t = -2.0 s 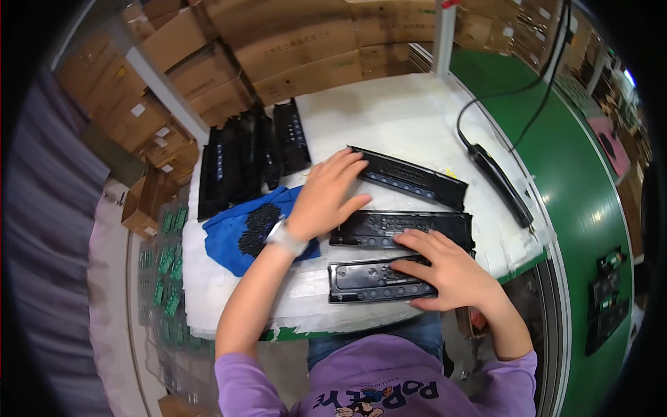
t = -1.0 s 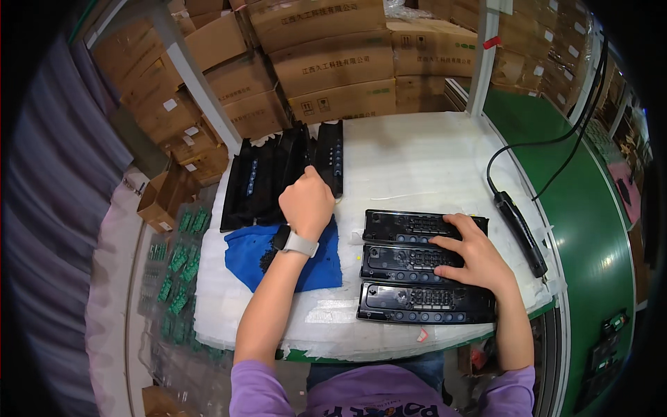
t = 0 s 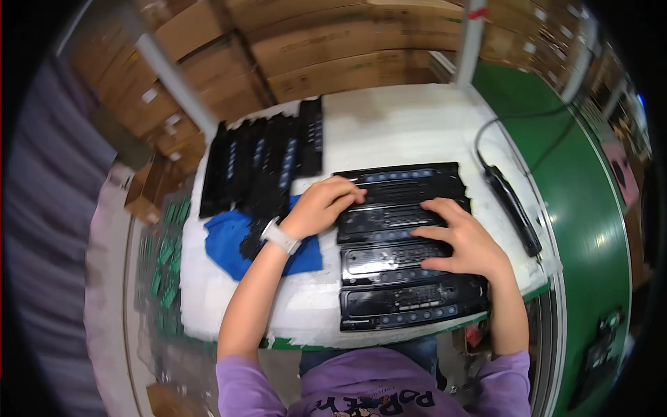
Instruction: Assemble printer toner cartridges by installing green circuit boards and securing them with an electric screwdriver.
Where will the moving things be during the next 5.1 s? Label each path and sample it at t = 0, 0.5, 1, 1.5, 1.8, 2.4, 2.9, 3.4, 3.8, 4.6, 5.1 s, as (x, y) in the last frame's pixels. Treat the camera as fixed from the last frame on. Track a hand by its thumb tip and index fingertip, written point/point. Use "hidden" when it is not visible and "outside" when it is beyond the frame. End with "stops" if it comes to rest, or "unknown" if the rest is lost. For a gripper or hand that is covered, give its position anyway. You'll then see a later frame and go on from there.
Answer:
green circuit board: hidden hidden hidden hidden hidden hidden hidden hidden hidden (148, 261) (321, 271)
green circuit board: hidden hidden hidden hidden hidden hidden hidden hidden hidden (133, 274) (267, 286)
stack of green circuit boards: hidden (158, 278) (158, 278) (155, 293) (159, 268) (156, 250) (159, 249) (144, 287) (148, 283) (117, 274) (261, 300)
left hand: (353, 200)/(360, 198) (163, 294)/(156, 289) (187, 319)/(181, 319) (180, 292)/(172, 291) (175, 260)/(169, 261) (169, 249)/(164, 247) (172, 253)/(165, 245) (161, 292)/(154, 286) (164, 294)/(159, 288) (135, 273)/(133, 265) (276, 289)/(281, 266)
right hand: (430, 264)/(423, 231) (465, 220)/(465, 197) (319, 342)/(307, 321) (254, 330)/(239, 319) (254, 333)/(240, 322) (263, 335)/(251, 325) (256, 331)/(247, 321) (256, 332)/(242, 322) (252, 332)/(239, 322) (238, 330)/(226, 320) (338, 299)/(347, 294)

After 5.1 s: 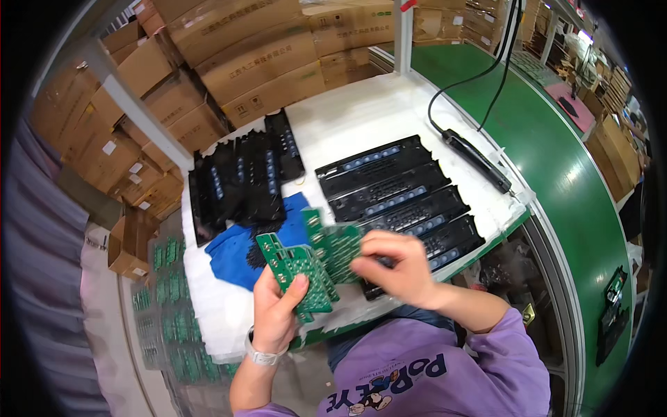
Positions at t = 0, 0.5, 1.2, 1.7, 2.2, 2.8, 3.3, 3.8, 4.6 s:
green circuit board: (336, 245) (372, 162) stops
green circuit board: (318, 276) (340, 187) (348, 187) (351, 182) (346, 168) (408, 167) (406, 162) (388, 194) (389, 196)
green circuit board: (307, 276) (332, 192) (336, 185) (339, 184) (333, 176) (342, 198) (351, 205) stops
green circuit board: (292, 275) (320, 196) (323, 190) (324, 190) (319, 182) (327, 199) (337, 208) stops
stack of green circuit boards: (300, 275) (329, 194) (332, 191) (334, 189) (327, 180) (332, 199) (342, 208) stops
left hand: (302, 274)/(298, 255) (320, 180)/(328, 178) (330, 186)/(331, 182) (334, 187)/(334, 182) (324, 177)/(325, 170) (319, 185)/(334, 181) (328, 193)/(343, 190) (322, 194)/(338, 193) (332, 192)/(342, 192)
right hand: (359, 263)/(364, 256) (395, 174)/(388, 165) (392, 174)/(381, 164) (394, 173)/(385, 165) (360, 171)/(358, 167) (427, 156)/(417, 149) (419, 159)/(408, 142) (396, 184)/(384, 180) (401, 195)/(387, 175)

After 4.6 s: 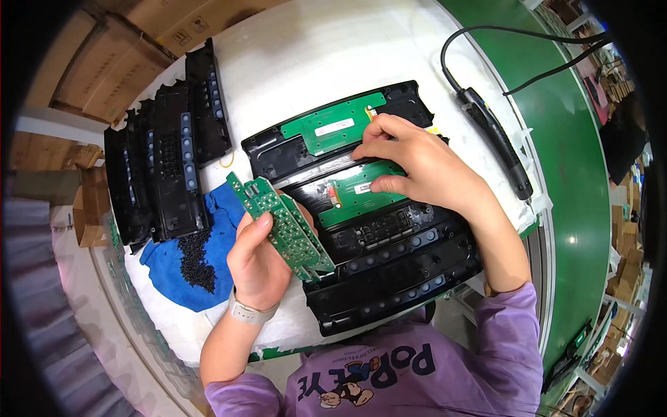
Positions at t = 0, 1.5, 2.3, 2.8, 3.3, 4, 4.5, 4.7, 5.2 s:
green circuit board: (362, 190) (370, 179) stops
green circuit board: (295, 231) (388, 242) (387, 240) (388, 238) stops
green circuit board: (278, 227) (285, 246) (294, 249) (305, 304) (399, 289) (398, 284) (399, 276) (397, 287) (399, 288)
left hand: (265, 211)/(285, 198) (269, 253)/(318, 211) (290, 271)/(327, 218) (263, 292)/(316, 222) (380, 346)/(413, 285) (373, 318)/(416, 270) (345, 339)/(330, 287) (155, 372)/(138, 367) (237, 348)/(219, 353)
right hand: (381, 188)/(361, 157) (408, 225)/(397, 217) (405, 245)/(401, 225) (325, 301)/(322, 299) (419, 288)/(419, 280) (408, 289)/(410, 269) (410, 291)/(415, 271) (414, 300)/(421, 293) (364, 343)/(365, 346)

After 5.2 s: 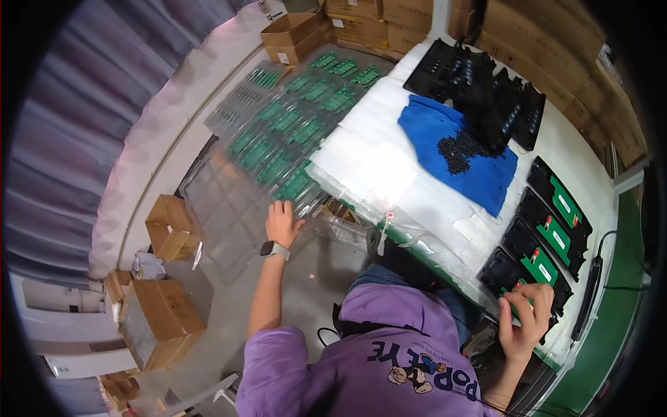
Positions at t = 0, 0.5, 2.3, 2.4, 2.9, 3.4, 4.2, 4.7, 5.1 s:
clear plastic tray: (235, 208) (171, 189) hidden hidden hidden hidden hidden hidden hidden
black electric screwdriver: (588, 297) (588, 297) (588, 297) (588, 297) (587, 293) (630, 254) (635, 194) (645, 207) (646, 210)
handful of small black screws: hidden hidden hidden (458, 137) (466, 130) (547, 181) (558, 196) (565, 196) (556, 193)
left hand: (302, 221)/(288, 204) (197, 239)/(192, 242) (417, 149)/(416, 141) (461, 151)/(454, 141) (469, 132)/(467, 134) (549, 175)/(548, 186) (562, 203)/(558, 200) (570, 197)/(570, 203) (565, 211)/(565, 211)
right hand: (506, 301)/(515, 299) (480, 298)/(488, 296) (490, 299)/(499, 296) (527, 305)/(534, 305) (583, 294)/(596, 287) (636, 253)/(628, 233) (634, 182)/(625, 171) unknown

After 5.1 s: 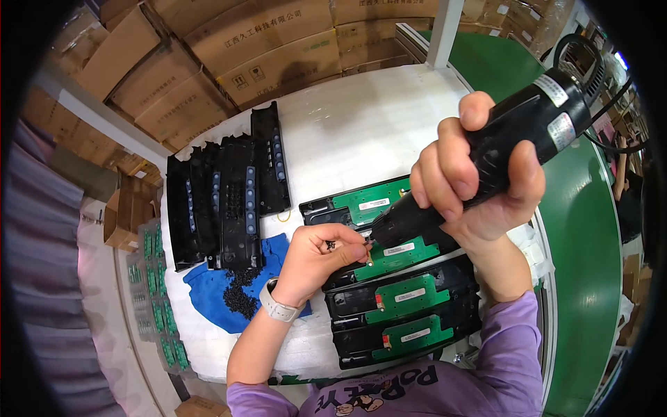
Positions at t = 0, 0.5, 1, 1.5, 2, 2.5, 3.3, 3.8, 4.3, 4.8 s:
black electric screwdriver: (482, 154) (456, 142) (419, 141) (402, 164) (463, 148) (454, 156) (451, 122) (428, 115) (401, 118) (466, 139)
handful of small black screws: (336, 245) (330, 232) (322, 217) (320, 220) (333, 240) (334, 242) (323, 217) (309, 215) (313, 215) (338, 229)
left hand: (364, 246)/(366, 242) (347, 226)/(350, 230) (330, 210)/(334, 215) (337, 211)/(334, 219) (359, 238)/(360, 235) (364, 250)/(362, 244) (324, 211)/(335, 213) (307, 201)/(320, 201) (320, 206)/(325, 202) (350, 221)/(354, 229)
right hand: (544, 153)/(468, 112) (457, 116)/(421, 110) (379, 168)/(380, 144) (362, 201)/(367, 176) (501, 116)/(449, 108) (462, 125)/(421, 120) (436, 97)/(416, 97) (395, 113)/(394, 107) (364, 131)/(374, 132) (489, 104)/(444, 97)

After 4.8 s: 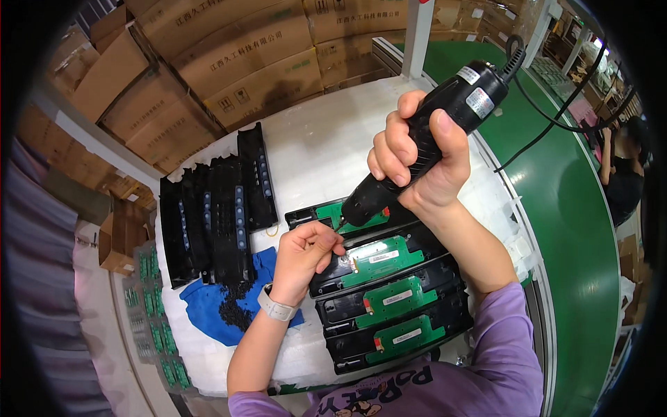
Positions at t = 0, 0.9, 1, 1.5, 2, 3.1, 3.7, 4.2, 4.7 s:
black electric screwdriver: (425, 143) (421, 158) (422, 159) (413, 154) (398, 137) (426, 151) (391, 139) (352, 129) (334, 132)
handful of small black screws: (323, 240) (328, 240) (327, 239) (328, 246) (298, 234) (315, 239) (313, 236) (303, 241) (298, 231)
left hand: (334, 231)/(338, 239) (327, 229)/(338, 244) (327, 229)/(340, 245) (326, 226)/(345, 250) (296, 219)/(307, 213) (334, 232)/(336, 235) (321, 223)/(331, 229) (301, 216)/(312, 213) (298, 216)/(310, 219)
right hand: (446, 109)/(405, 108) (434, 128)/(398, 122) (435, 131)/(398, 126) (426, 120)/(389, 121) (366, 147)/(364, 134) (455, 126)/(407, 119) (384, 111)/(362, 115) (320, 139)/(323, 131) (304, 150)/(315, 149)

